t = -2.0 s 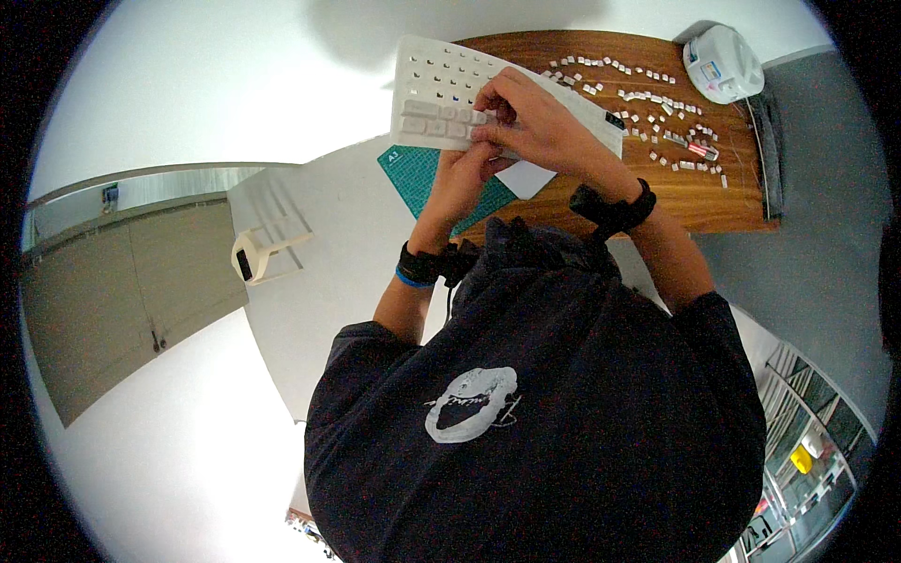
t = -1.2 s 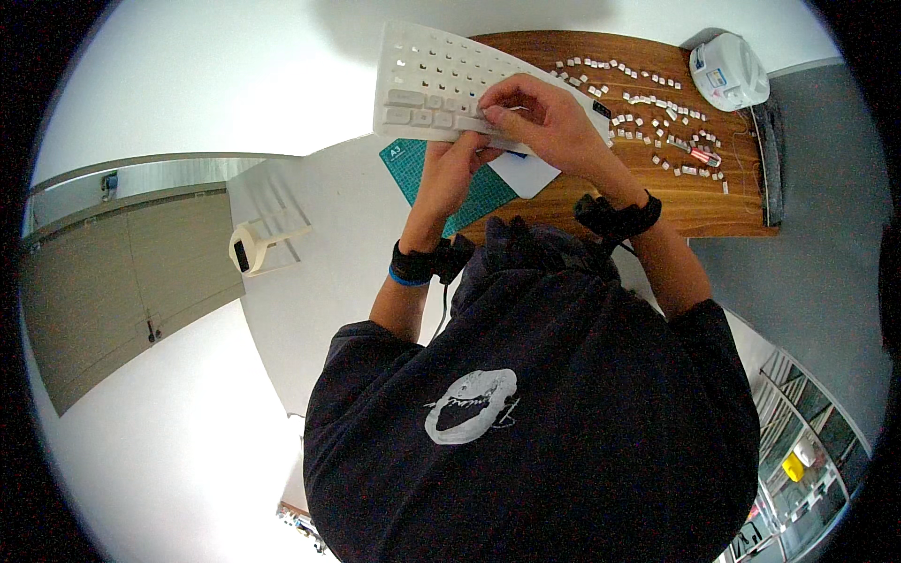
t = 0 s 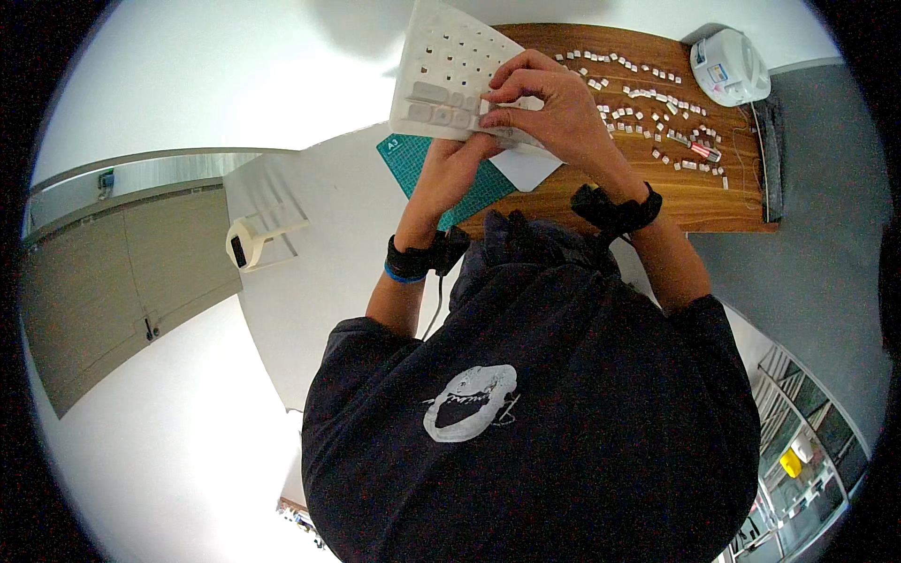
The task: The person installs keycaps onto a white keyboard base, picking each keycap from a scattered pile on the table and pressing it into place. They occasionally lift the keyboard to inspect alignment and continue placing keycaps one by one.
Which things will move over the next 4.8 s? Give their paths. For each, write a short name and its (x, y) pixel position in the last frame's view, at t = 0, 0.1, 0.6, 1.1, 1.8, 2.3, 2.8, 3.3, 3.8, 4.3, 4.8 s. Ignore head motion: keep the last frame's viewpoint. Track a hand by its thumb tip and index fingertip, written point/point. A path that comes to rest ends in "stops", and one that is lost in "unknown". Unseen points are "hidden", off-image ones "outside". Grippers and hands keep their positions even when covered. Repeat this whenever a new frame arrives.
small white keycap: (484, 106) (485, 106) (492, 112) (493, 112) (502, 111) (503, 112) (500, 114) (502, 107) (493, 114) (499, 118) (502, 120)
left hand: (489, 138)/(494, 111) (491, 138)/(497, 113) (491, 144)/(498, 123) (498, 142)/(502, 126) (501, 142)/(509, 129) (501, 145)/(508, 130) (497, 143)/(503, 126) (494, 141)/(505, 121) (490, 147)/(499, 123) (496, 148)/(509, 130) (497, 150)/(505, 139)
right hand: (490, 120)/(497, 104) (491, 120)/(500, 104) (494, 122)/(504, 105) (500, 122)/(503, 103) (510, 118)/(513, 99) (510, 118)/(516, 105) (509, 115)/(514, 108) (508, 118)/(509, 98) (504, 127)/(510, 103) (508, 129)/(515, 110) (510, 135)/(518, 112)

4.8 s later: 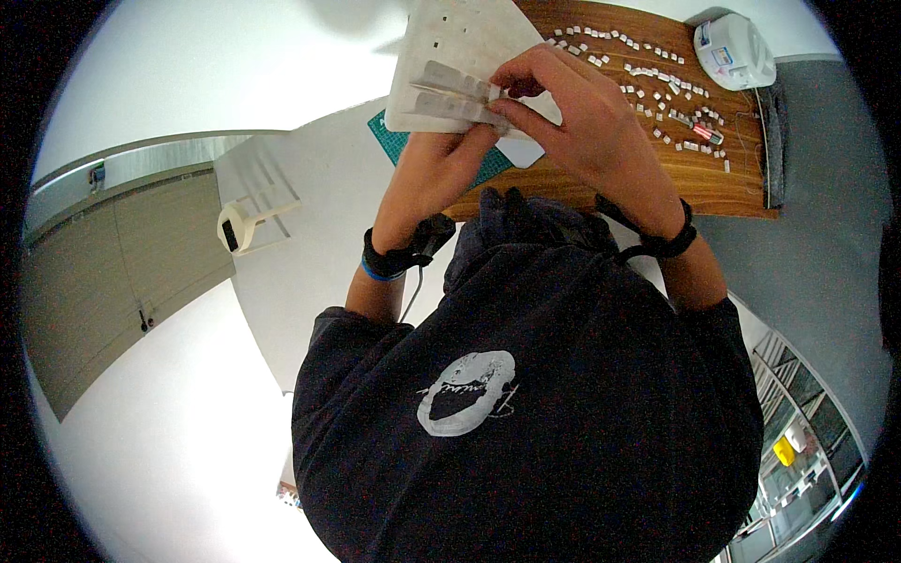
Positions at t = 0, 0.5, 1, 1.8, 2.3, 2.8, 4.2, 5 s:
white keyboard base: (489, 73) (489, 77) (494, 81) (518, 85) (502, 87) (483, 108) (480, 104) (458, 90)
small white keycap: (494, 91) (496, 98) (496, 98) (455, 93) (453, 111) (448, 136) (453, 112) (442, 97)
left hand: (489, 124)/(498, 112) (492, 131)/(501, 114) (497, 135)/(504, 117) (466, 125)/(471, 89) (494, 144)/(489, 107) (486, 165)/(485, 133) (421, 105)/(457, 98) (390, 98)/(439, 86)
right hand: (503, 107)/(512, 83) (508, 105)/(517, 89) (513, 101)/(517, 92) (486, 130)/(458, 77) (459, 133)/(467, 102) (452, 143)/(456, 120) (457, 124)/(469, 104) (456, 110)/(448, 83)

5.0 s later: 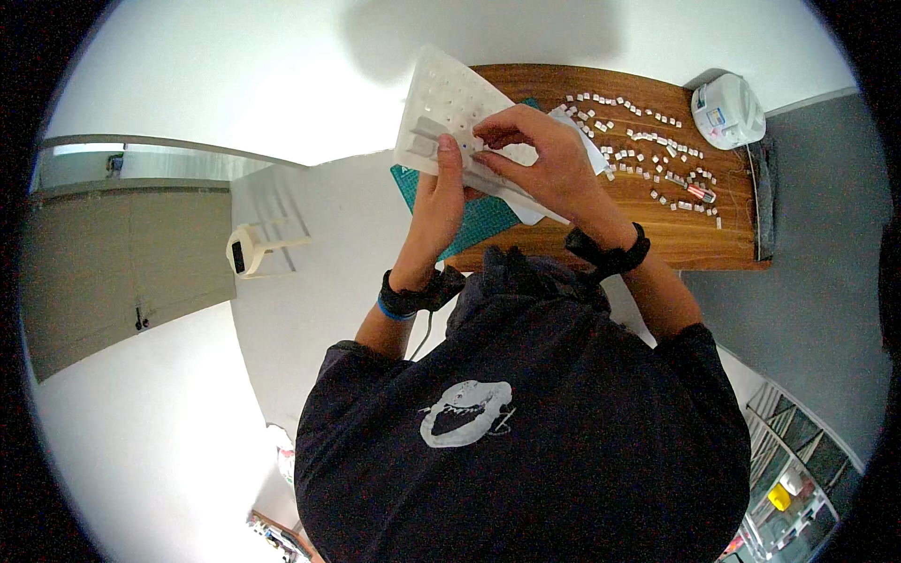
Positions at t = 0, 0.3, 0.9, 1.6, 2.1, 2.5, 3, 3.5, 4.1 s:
small white keycap: (477, 144) (475, 141) (476, 138) (481, 138) (481, 142) (476, 147) (477, 148) (488, 150) (504, 141)
left hand: (435, 138)/(471, 136) (440, 138)/(472, 133) (448, 137)/(473, 135) (450, 140)/(476, 136) (461, 144)/(477, 143) (439, 148)/(468, 139) (422, 149)/(465, 131) (426, 156)/(467, 136) (427, 164)/(465, 139)
right hand: (488, 156)/(484, 132) (486, 151)/(485, 131) (487, 149)/(488, 132) (494, 152)/(493, 134) (493, 155)/(492, 136) (485, 163)/(485, 133) (487, 162)/(479, 134) (494, 165)/(487, 134) (507, 156)/(505, 128)

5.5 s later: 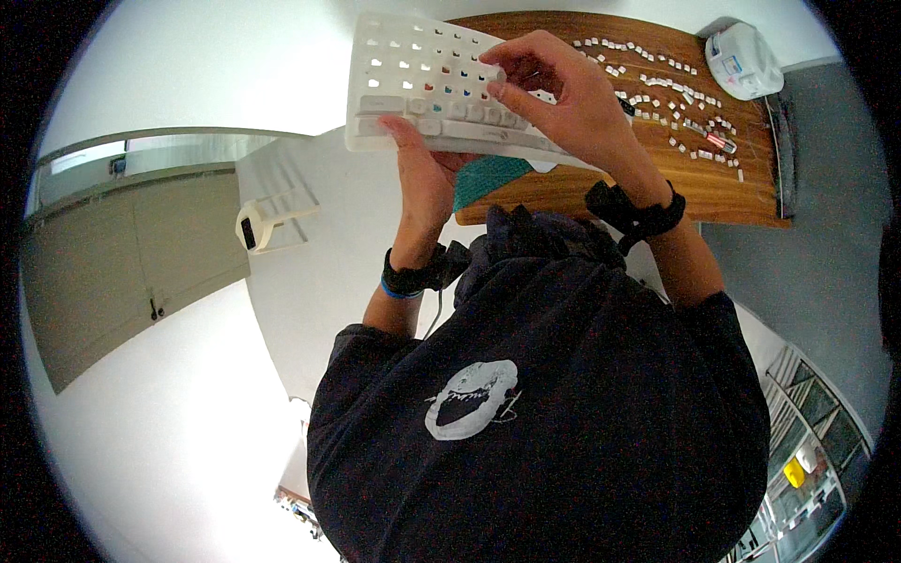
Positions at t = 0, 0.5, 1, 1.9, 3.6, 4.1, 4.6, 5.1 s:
white keyboard base: (493, 90) (478, 93) (470, 84) (477, 80) (504, 89) (511, 80) (507, 77) (498, 80)
small white keycap: (496, 75) (464, 90) (454, 97) (450, 93) (452, 100) (443, 100) (447, 102) (450, 110)
left hand: (376, 116)/(438, 78) (383, 121)/(433, 87) (400, 115)/(448, 86) (432, 103)/(457, 90) (386, 99)/(444, 72) (357, 113)/(426, 66) (361, 125)/(420, 70) (386, 126)/(440, 84)
right hand: (499, 88)/(490, 57) (474, 102)/(466, 77) (468, 108)/(458, 81) (469, 101)/(460, 79) (491, 126)/(478, 87) (509, 130)/(484, 60) (520, 132)/(485, 63) (468, 137)/(433, 94)

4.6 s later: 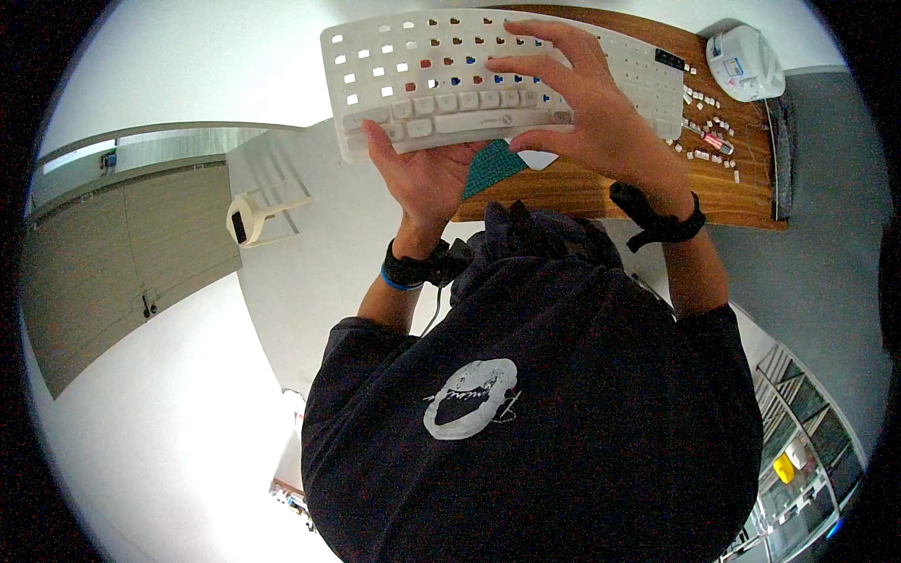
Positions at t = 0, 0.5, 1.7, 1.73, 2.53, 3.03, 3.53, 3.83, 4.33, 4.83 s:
white keyboard base: (510, 79) (500, 82) (486, 84) (485, 82) (495, 70) (502, 80) (510, 103) (502, 104) stops
small white keycap: (446, 103) (449, 112) (459, 96) (458, 95) (469, 78) (475, 92) (483, 110) (491, 120) stops
left hand: (357, 127)/(419, 69) (383, 129)/(439, 83) (400, 98)/(472, 76) (400, 98)/(472, 76) (420, 87)/(480, 75) (443, 96)/(488, 85) (476, 116)/(494, 108) (490, 135)/(497, 112) (492, 139)/(503, 127) (494, 136)/(497, 121)
right hand: (522, 137)/(489, 66) (469, 142)/(434, 99) (479, 94)/(464, 66) (480, 93)/(464, 64) (483, 91)/(474, 63) (495, 104)/(485, 89) (500, 127)/(496, 113) (508, 130)/(508, 115) stops

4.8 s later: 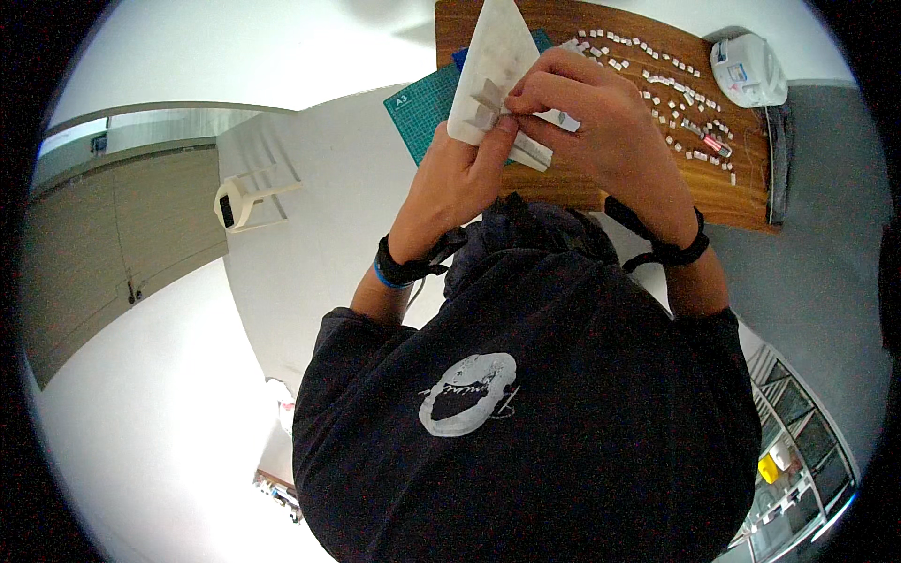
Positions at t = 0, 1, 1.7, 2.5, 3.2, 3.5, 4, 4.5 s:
white keyboard base: (511, 90) (516, 80) (525, 91) (526, 84) (619, 87) (611, 92) (577, 117) (623, 103)
small white keycap: (504, 108) (513, 97) (520, 112) (487, 96) (567, 83) hidden hidden hidden
left hand: (507, 120)/(508, 105) (512, 110)/(517, 107) (521, 129)/(524, 114) (473, 97)/(480, 79) (560, 76)/(564, 64) (574, 85)/(558, 72) (544, 102)/(521, 93) (579, 93)/(564, 82)
right hand: (523, 120)/(526, 103) (529, 113)/(529, 94) (540, 129)/(541, 115) (588, 122)/(608, 49) (670, 151)/(667, 86) (642, 139)/(637, 89) (657, 143)/(654, 129) (675, 126)/(674, 118)

